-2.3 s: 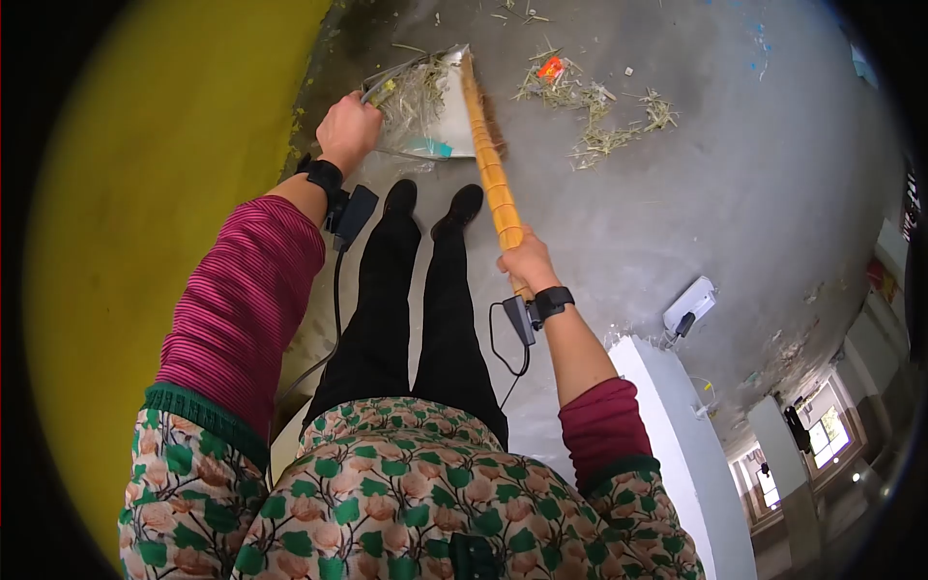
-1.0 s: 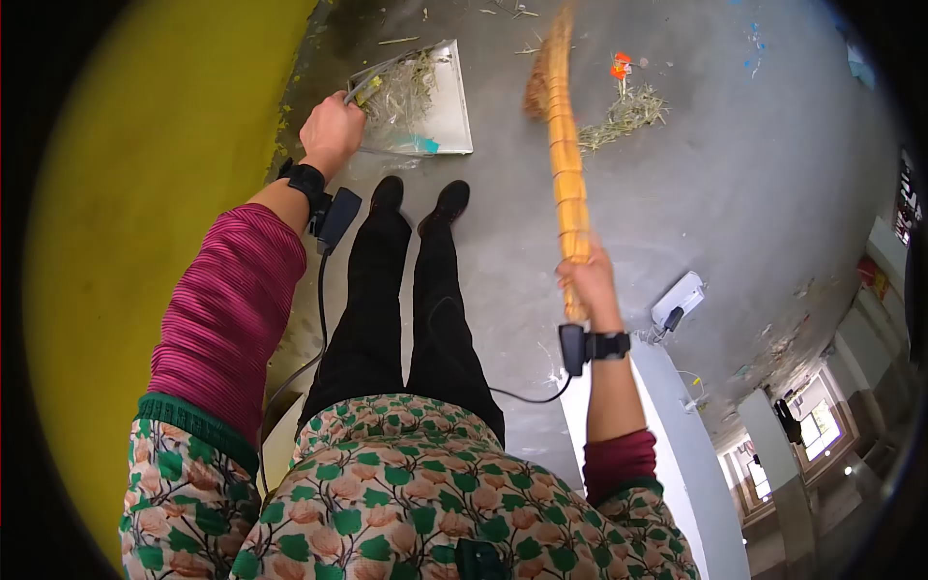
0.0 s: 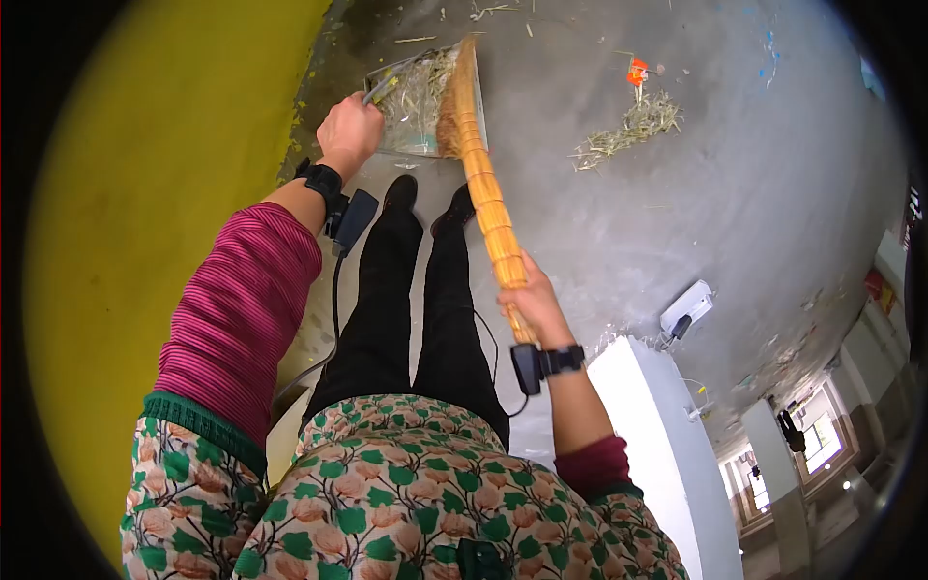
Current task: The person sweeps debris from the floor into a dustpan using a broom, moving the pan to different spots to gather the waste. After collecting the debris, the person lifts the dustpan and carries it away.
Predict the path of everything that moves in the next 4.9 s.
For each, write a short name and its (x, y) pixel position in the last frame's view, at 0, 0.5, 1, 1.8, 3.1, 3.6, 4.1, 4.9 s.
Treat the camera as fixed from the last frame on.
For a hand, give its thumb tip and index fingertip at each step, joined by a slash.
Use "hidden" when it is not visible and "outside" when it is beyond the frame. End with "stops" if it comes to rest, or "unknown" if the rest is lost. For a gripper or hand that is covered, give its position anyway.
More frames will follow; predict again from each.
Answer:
straw broom: (477, 167) (463, 169) (459, 165) (450, 103) (415, 134) (420, 156) (503, 54) (525, 39)
white dustpan with metal handle: (425, 101) (426, 107) (409, 111) (337, 142) (294, 153) (299, 149) (346, 70) (401, 19)
left hand: (368, 103)/(366, 103) (370, 104)/(365, 102) (372, 109)/(367, 108) (269, 166)/(273, 163) (259, 183)/(264, 182) (262, 181)/(268, 180) (286, 99)/(290, 108) (314, 53)/(315, 60)
right hand: (502, 294)/(511, 251) (478, 272)/(482, 232) (471, 266)/(477, 238) (494, 218)/(510, 168) (436, 235)/(446, 207) (467, 301)/(473, 264) (587, 194)/(604, 147) (580, 144)/(582, 123)

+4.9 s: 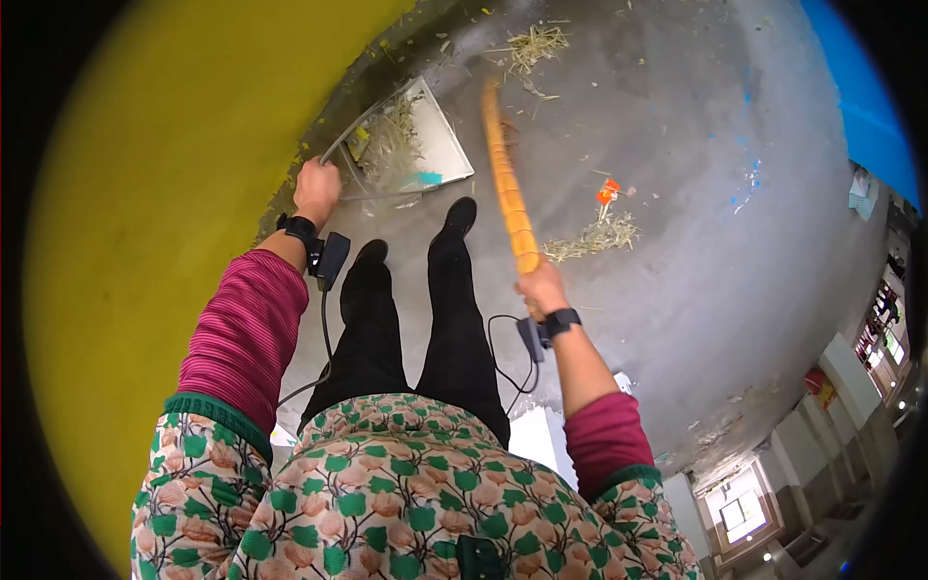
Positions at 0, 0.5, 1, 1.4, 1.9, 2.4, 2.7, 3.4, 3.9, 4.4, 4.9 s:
straw broom: (506, 177) (485, 171) (524, 209) (405, 206) (402, 209) (459, 193) (564, 171) (535, 154) (490, 167) (479, 98) (455, 107)
white dustpan with metal handle: (406, 142) (391, 147) (370, 162) (361, 164) (356, 164) (367, 155) (372, 149) (368, 146) (365, 147) (356, 150) (350, 152)
left hand: (326, 160)/(326, 159) (326, 164)/(326, 162) (304, 161)/(305, 156) (308, 178)/(307, 173) (313, 175)/(313, 173) (313, 171)/(313, 170) (311, 169)/(310, 167) (306, 172)/(307, 172) stops
right hand: (522, 285)/(530, 264) (500, 275)/(512, 260) (510, 325)/(518, 309) (411, 331)/(419, 302) (412, 317)/(420, 288) (447, 278)/(453, 257) (547, 266)/(554, 245) (522, 230)/(524, 212) (486, 261)/(492, 240) (509, 190)/(511, 170) (483, 195)/(488, 170)

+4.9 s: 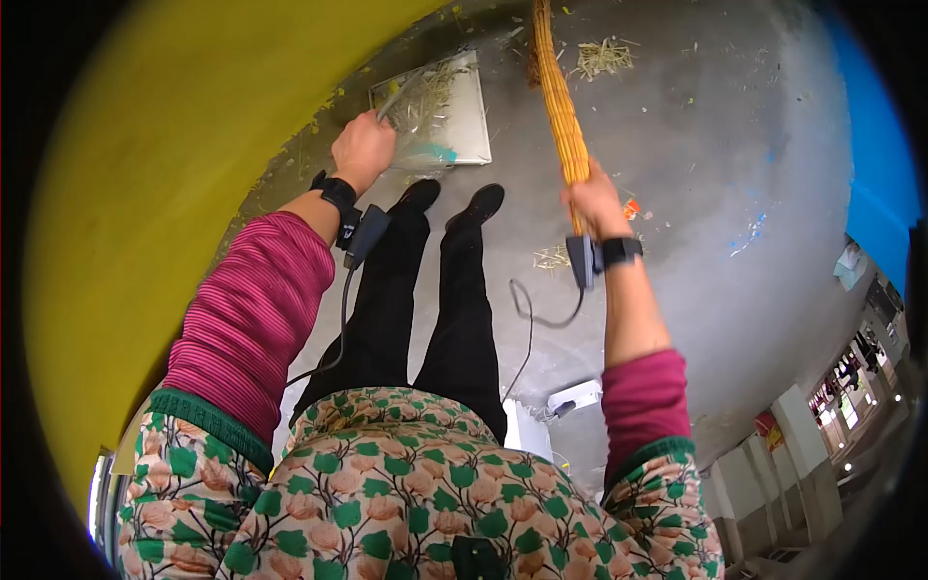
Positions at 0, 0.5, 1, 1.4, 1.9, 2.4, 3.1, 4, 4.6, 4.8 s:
straw broom: (558, 104) (550, 135) (550, 131) (493, 164) (448, 145) (436, 167) (493, 146) (447, 153) (487, 91) (525, 128)
white dustpan with metal handle: (434, 112) (433, 112) (436, 112) (428, 114) (385, 126) (384, 123) (384, 119) (377, 121) (373, 116) (370, 115)
left hand: (382, 119)/(376, 123) (385, 117)/(380, 119) (386, 116)/(381, 118) (385, 123)/(380, 125) (331, 139)/(327, 142) (331, 141)/(330, 144) stops
right hand: (564, 197)/(570, 173) (540, 236)/(556, 200) (550, 230)/(555, 200) (503, 285)/(517, 244) (481, 235)/(482, 208) (459, 269)/(464, 244) (520, 293)/(530, 239) (471, 258)/(475, 229) (483, 137)/(489, 139) (529, 217)/(532, 203)

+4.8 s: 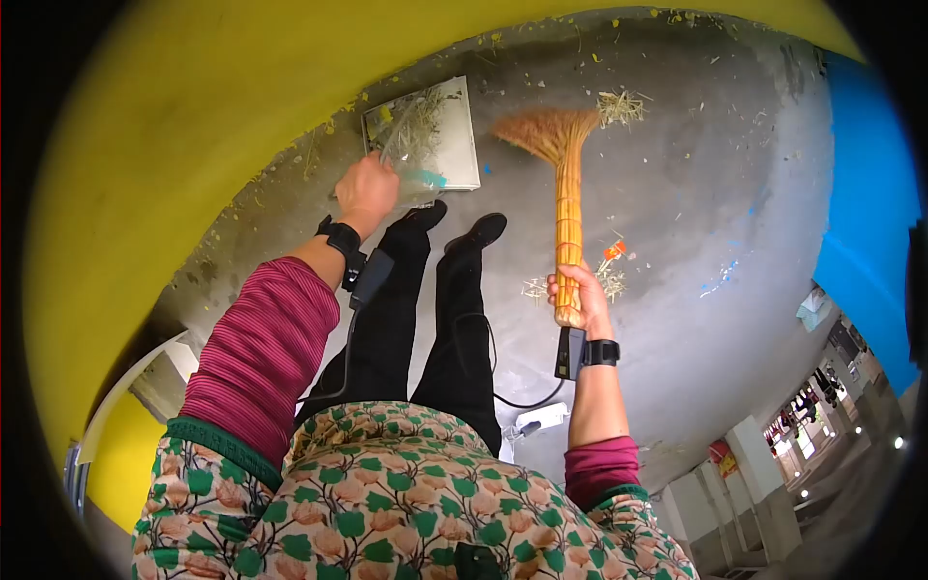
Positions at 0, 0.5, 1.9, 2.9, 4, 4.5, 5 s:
straw broom: (567, 181) (536, 200) (541, 212) (665, 204) (501, 228) (499, 210) (466, 204)
white dustpan with metal handle: (425, 138) (424, 139) (450, 147) (534, 138) (395, 206) (358, 231) (353, 237)
left hand: (387, 161)/(379, 161) (384, 160)/(378, 160) (385, 156)/(376, 150) (375, 146)/(374, 167) (329, 229)/(319, 235) (305, 286)/(302, 287) (307, 292)/(306, 294)
right hand: (560, 263)/(560, 249) (580, 288)/(585, 249) (522, 304)/(536, 293) (643, 272)/(645, 257) (559, 311)/(563, 273) (532, 281)/(536, 247) (504, 265)/(507, 236)

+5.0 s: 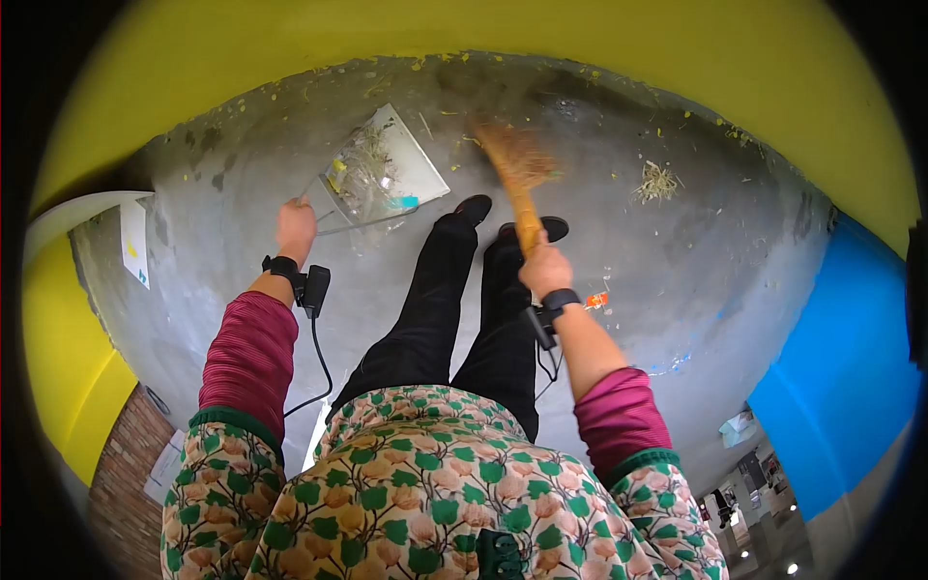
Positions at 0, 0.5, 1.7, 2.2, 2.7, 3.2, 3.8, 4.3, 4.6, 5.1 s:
straw broom: (519, 188) (514, 154) (515, 195) (640, 209) (701, 307) (652, 314) (700, 278) (718, 277) (736, 332) (716, 357)
white dustpan with metal handle: (383, 168) (379, 172) (393, 181) (506, 164) (697, 193) (715, 216) (717, 204) (736, 214) (755, 238) (726, 246)
left hand: (307, 199)/(301, 202) (308, 199)/(302, 205) (300, 219)/(309, 235) (404, 150)/(397, 173) (665, 130)/(638, 135) (708, 163)/(687, 149) (712, 184)/(685, 160) (702, 182)/(677, 156) (743, 201)/(731, 192) (724, 218)/(708, 179)
right hand: (530, 262)/(542, 236) (531, 208)/(540, 199) (513, 279)/(526, 261) (605, 270)/(608, 256) (669, 386)/(671, 376) (621, 394)/(624, 381) (675, 378)/(667, 358) (683, 361)/(674, 347) (698, 400)/(689, 385) (682, 406)/(679, 390)

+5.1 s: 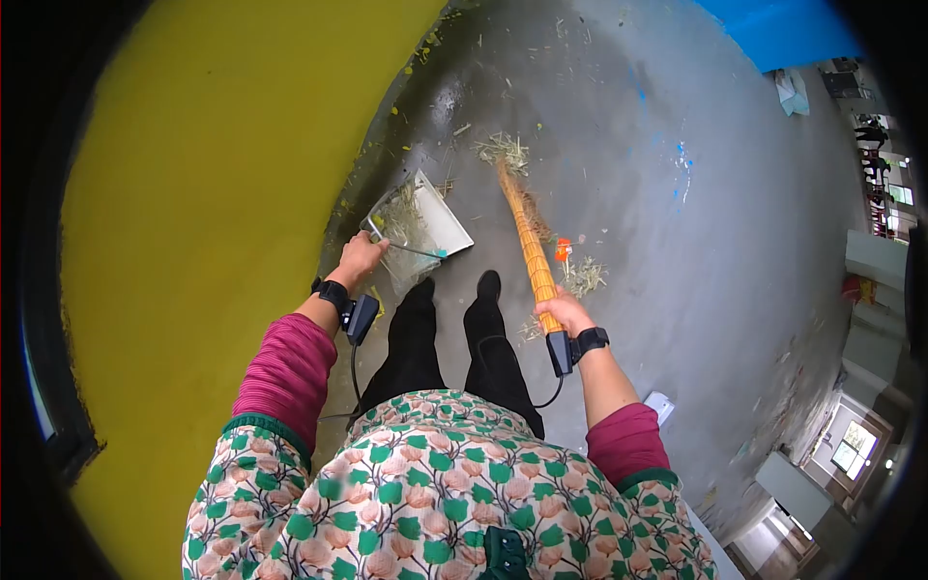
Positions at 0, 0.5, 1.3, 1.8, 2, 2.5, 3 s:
straw broom: (531, 244) (586, 184) (559, 161) (541, 147) (537, 159) (511, 203) (493, 245)
white dustpan with metal handle: (419, 226) (439, 233) (434, 216) (430, 203) (430, 203) (416, 206) (405, 211)
left hand: (386, 242)/(367, 238) (379, 236)/(366, 244) (596, 334)/(607, 314) (453, 255)/(453, 237) (383, 236)/(365, 223) (384, 237)/(370, 236) (388, 238)/(375, 245)
right hand: (532, 310)/(537, 292) (541, 206)/(541, 203) (592, 118)/(584, 127) (553, 208)/(564, 186) (560, 228)/(571, 202) (533, 285)/(545, 255) (528, 325)/(536, 287)

